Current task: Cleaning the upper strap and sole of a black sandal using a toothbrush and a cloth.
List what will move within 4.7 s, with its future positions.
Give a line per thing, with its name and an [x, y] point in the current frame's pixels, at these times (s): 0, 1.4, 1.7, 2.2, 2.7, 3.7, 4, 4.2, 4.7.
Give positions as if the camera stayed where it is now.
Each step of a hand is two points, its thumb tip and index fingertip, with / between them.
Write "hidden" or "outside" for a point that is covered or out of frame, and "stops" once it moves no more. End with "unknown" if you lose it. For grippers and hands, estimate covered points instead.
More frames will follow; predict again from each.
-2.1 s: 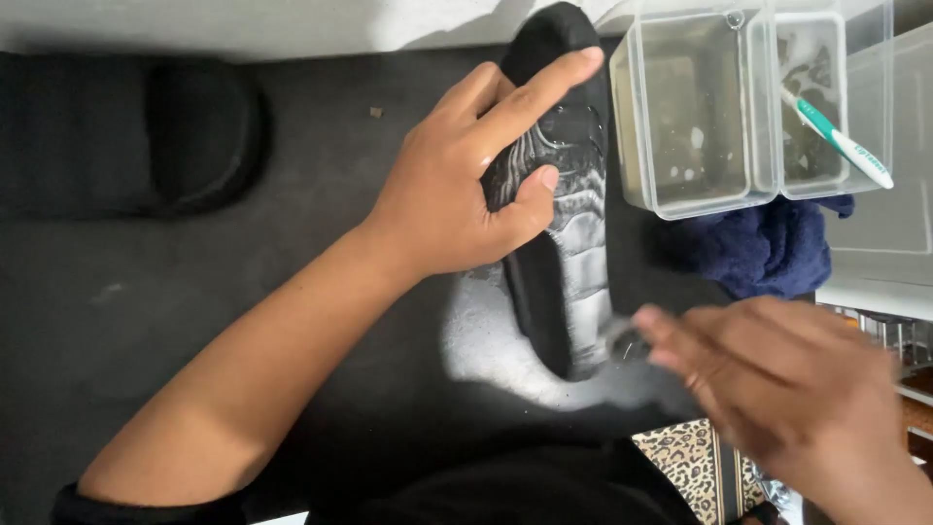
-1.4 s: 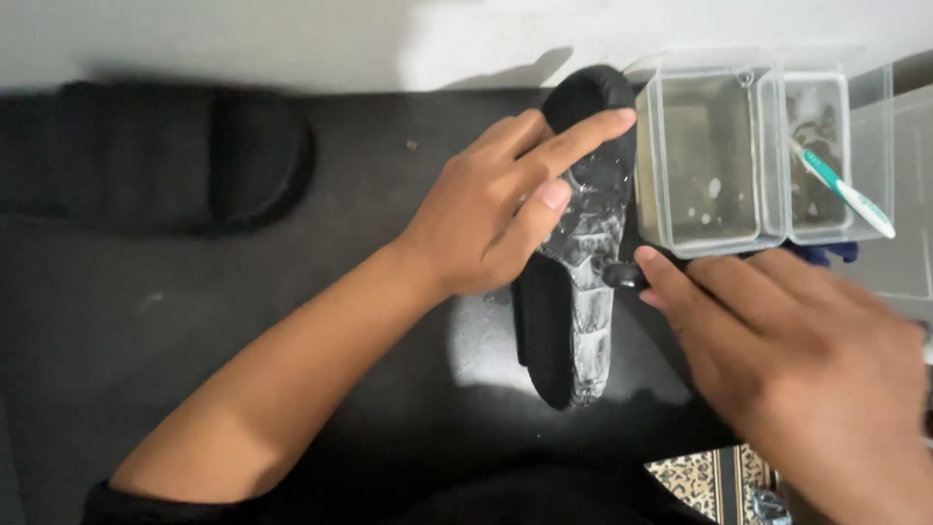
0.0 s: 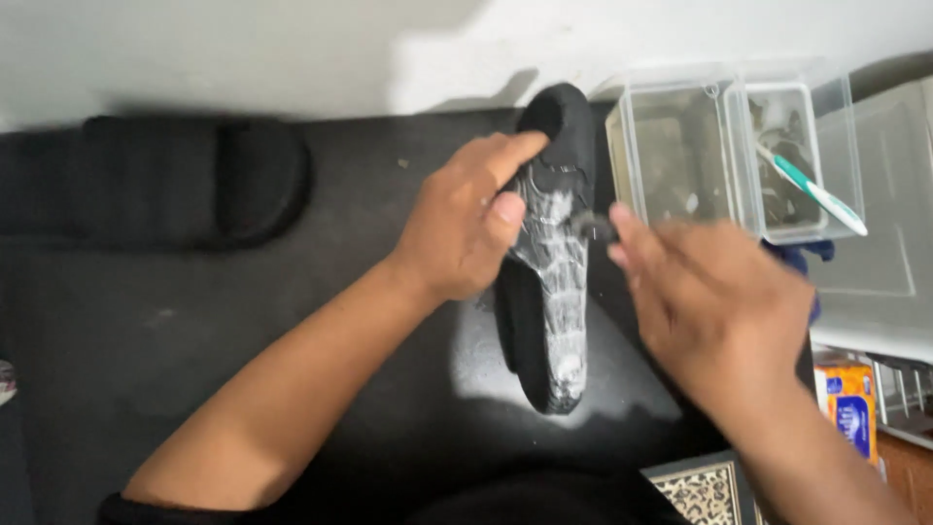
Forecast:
black slide sandal: [550, 251] [557, 240] [548, 242] [533, 266] [507, 300] [531, 276] [535, 279] [534, 275] [537, 266]
black toothbrush: [604, 227] [841, 202] [813, 203] stops
navy blue cloth: [799, 260] [799, 260] [799, 260] [679, 321] [476, 216] [387, 369] [406, 343] [398, 388] [390, 388]
left hand: [510, 201]/[538, 139] [519, 195]/[543, 134] [507, 186]/[545, 138] [497, 213]/[550, 136] [514, 291]/[536, 132] [541, 243]/[549, 173] [545, 246]/[549, 173] [548, 249]/[550, 174] [533, 232]/[547, 170]
right hand: [623, 239]/[615, 212] [845, 201]/[867, 190] [695, 331]/[748, 278] [704, 360]/[709, 317] [544, 248]/[536, 189] [534, 428]/[482, 390] [544, 385]/[503, 336] [507, 453]/[472, 410] [490, 480]/[468, 428]

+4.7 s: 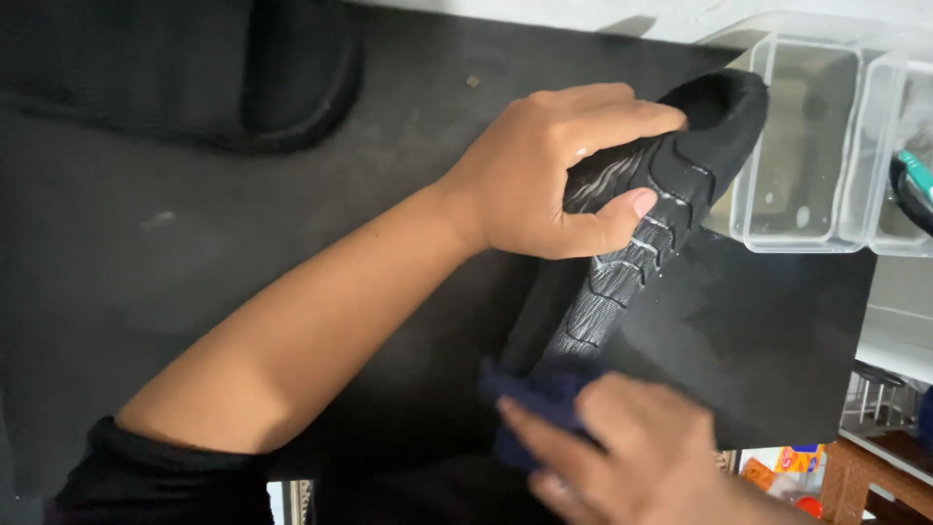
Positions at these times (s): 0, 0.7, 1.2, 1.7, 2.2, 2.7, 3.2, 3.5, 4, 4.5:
black slide sandal: [630, 241] [593, 249] [624, 243] [644, 256] [616, 268] [619, 269] [623, 270] [618, 270] [620, 269] [615, 276]
navy blue cloth: [539, 408] [663, 266] [655, 293] [674, 364] [673, 291] [674, 309] [705, 318] [715, 309] [726, 298] [700, 288]
left hand: [634, 199]/[676, 123] [626, 166]/[677, 130] [635, 193]/[688, 122] [649, 182]/[708, 103] [652, 216]/[677, 145] [648, 218]/[678, 157] [651, 223]/[678, 157] [641, 228]/[674, 153] [645, 219]/[676, 153] [655, 234]/[687, 161]
right hand: [528, 466]/[511, 407] [604, 315]/[612, 241] [616, 318]/[631, 236] [638, 388]/[636, 320] [643, 307]/[634, 255] [644, 351]/[608, 293] [661, 354]/[656, 291] [675, 324]/[666, 263] [681, 329]/[678, 277] [661, 305]/[672, 278]

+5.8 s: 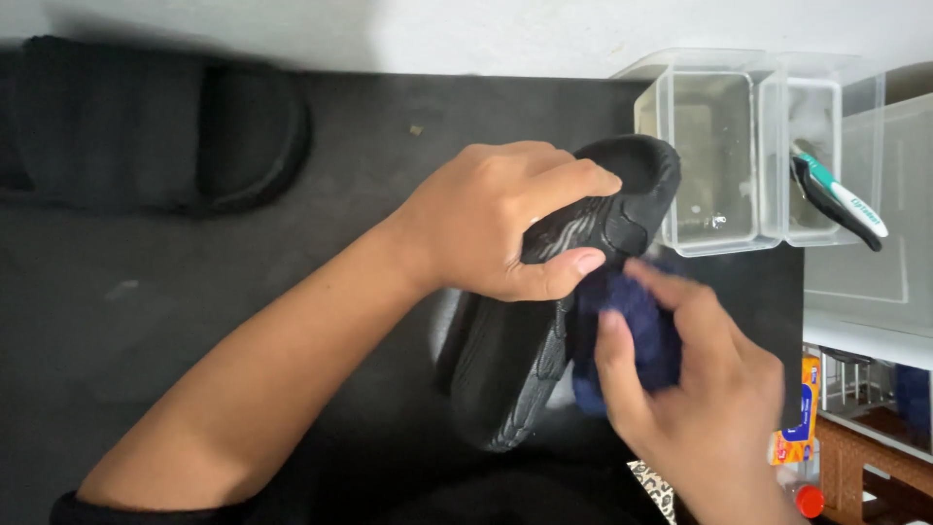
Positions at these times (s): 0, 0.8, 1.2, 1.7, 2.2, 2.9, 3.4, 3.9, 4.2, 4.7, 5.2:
navy blue cloth: [627, 332] [525, 394] [622, 261] [670, 282] [614, 246] [641, 280] [624, 335] [629, 311] [633, 314] [626, 334] [583, 346]
left hand: [592, 256]/[607, 190] [552, 232]/[587, 179] [563, 218]/[592, 175] [559, 231]/[588, 172] [556, 246]/[584, 181] [558, 254]/[583, 181] [559, 264]/[583, 178] [557, 263]/[585, 183] [559, 262]/[585, 175] [562, 266]/[590, 177] [558, 251]/[582, 176]
right hand: [614, 319]/[640, 274] [515, 435]/[517, 381] [590, 246]/[615, 215] [642, 222]/[674, 239] [590, 196]/[632, 219] [605, 241]/[662, 224] [617, 303]/[648, 286] [623, 278]/[652, 264] [620, 276]/[645, 258] [616, 298]/[643, 275] [573, 323]/[592, 307]

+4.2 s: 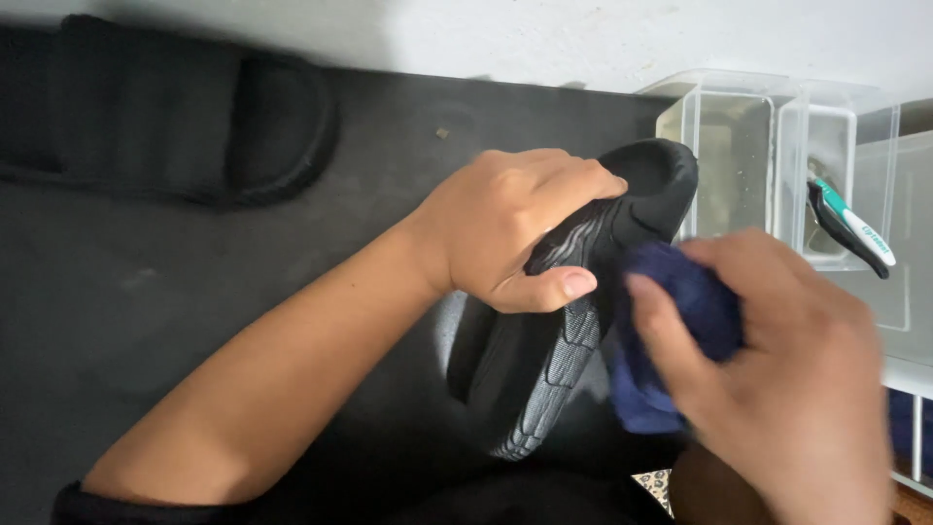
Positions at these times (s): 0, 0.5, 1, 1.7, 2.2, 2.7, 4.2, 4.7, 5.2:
black slide sandal: [569, 306] [576, 302] [569, 299] [576, 296] [581, 277] [615, 286] [602, 277] [581, 204] [588, 223]
white and green toothbrush: [850, 217] [850, 217] [850, 217] [850, 217] [850, 217] [850, 217] [864, 184] [861, 202] [858, 226]
navy blue cloth: [674, 328] [659, 350] [616, 355] [608, 379] [700, 357] [749, 343] [785, 318] stops
left hand: [589, 272]/[616, 188] [592, 276]/[620, 189] [589, 261]/[613, 188] [592, 260]/[613, 184] [559, 214]/[627, 148] [632, 303]/[681, 234] [663, 316]/[685, 231] [646, 218]/[615, 150] [621, 240]/[617, 172]
right hand: [645, 289]/[671, 273] [638, 311]/[665, 289] [593, 333]/[613, 318] [585, 369]/[607, 341] [657, 420]/[693, 365] [746, 389]/[766, 357] [875, 214]/[898, 207] unknown

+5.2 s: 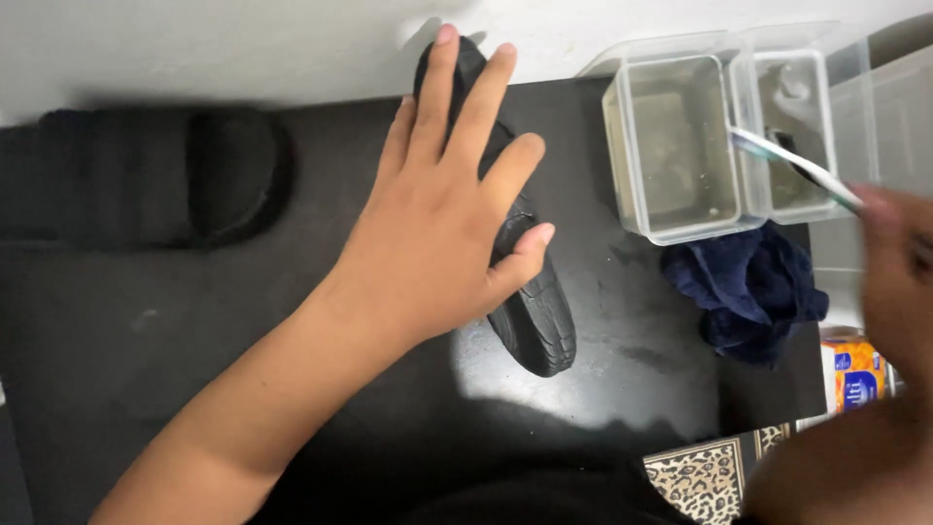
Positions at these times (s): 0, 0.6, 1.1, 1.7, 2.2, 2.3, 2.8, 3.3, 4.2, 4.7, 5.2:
black slide sandal: [507, 216] [500, 215] [495, 212] [397, 277] [385, 310] [382, 315] [383, 309] [391, 300] [389, 295] [395, 290] [388, 298]
white and green toothbrush: [816, 172] [790, 177] [783, 238] [791, 225] [817, 251] [717, 292] [615, 326] [545, 324] [592, 317] [591, 302] [606, 289]
left hand: [544, 228]/[525, 163] [535, 228]/[516, 163] [583, 335]/[545, 176] [510, 309]/[411, 284] [482, 340]/[446, 266] [484, 341]/[445, 268] [522, 357]/[422, 327] [500, 335]/[451, 248] [491, 322]/[467, 269] [489, 317]/[466, 270] [488, 313]/[458, 270]
right hand: [875, 200]/[849, 189] [817, 195]/[827, 176] [835, 281]/[815, 268] [820, 274]/[807, 248] [850, 304]/[783, 285] [735, 322]/[707, 318] [638, 342]/[629, 366] [575, 337]/[575, 356] [607, 339]/[600, 346] [604, 325]/[596, 335] [619, 315]/[615, 333]

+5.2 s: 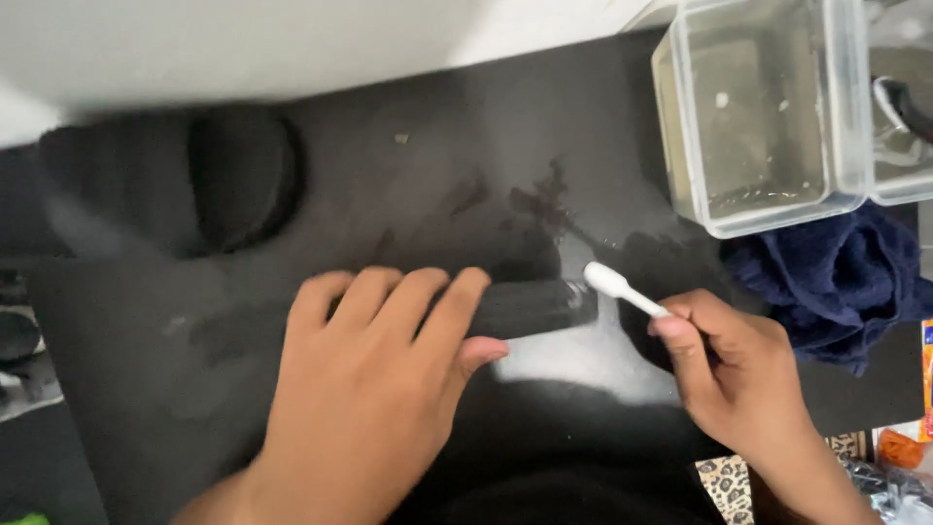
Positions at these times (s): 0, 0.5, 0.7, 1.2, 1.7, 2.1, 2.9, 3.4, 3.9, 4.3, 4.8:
black slide sandal: [397, 321] [409, 348] [409, 350] [407, 343] [410, 341] [408, 349] [405, 347] [408, 342] [410, 345] [409, 342] [418, 341]
white and green toothbrush: [650, 306] [625, 333] [619, 325] [614, 315] [625, 307] [614, 300] [633, 319] [622, 319] [613, 303] [615, 322] [610, 324]
left hand: [509, 336]/[474, 284] [520, 342]/[467, 281] [522, 339]/[461, 282] [519, 324]/[455, 279] [520, 331]/[462, 281] [521, 335]/[464, 286] [526, 328]/[458, 289] [527, 327]/[461, 285] [533, 331]/[459, 286] [525, 331]/[464, 283] [523, 332]/[468, 280]
right hand: [666, 320]/[661, 338] [640, 353]/[628, 376] [633, 351]/[626, 371] [623, 344]/[609, 378] [636, 336]/[630, 369] [639, 326]/[619, 321] [642, 344]/[624, 351] [630, 343]/[610, 377] [613, 330]/[597, 371] [617, 355]/[600, 394] [613, 356]/[598, 398]

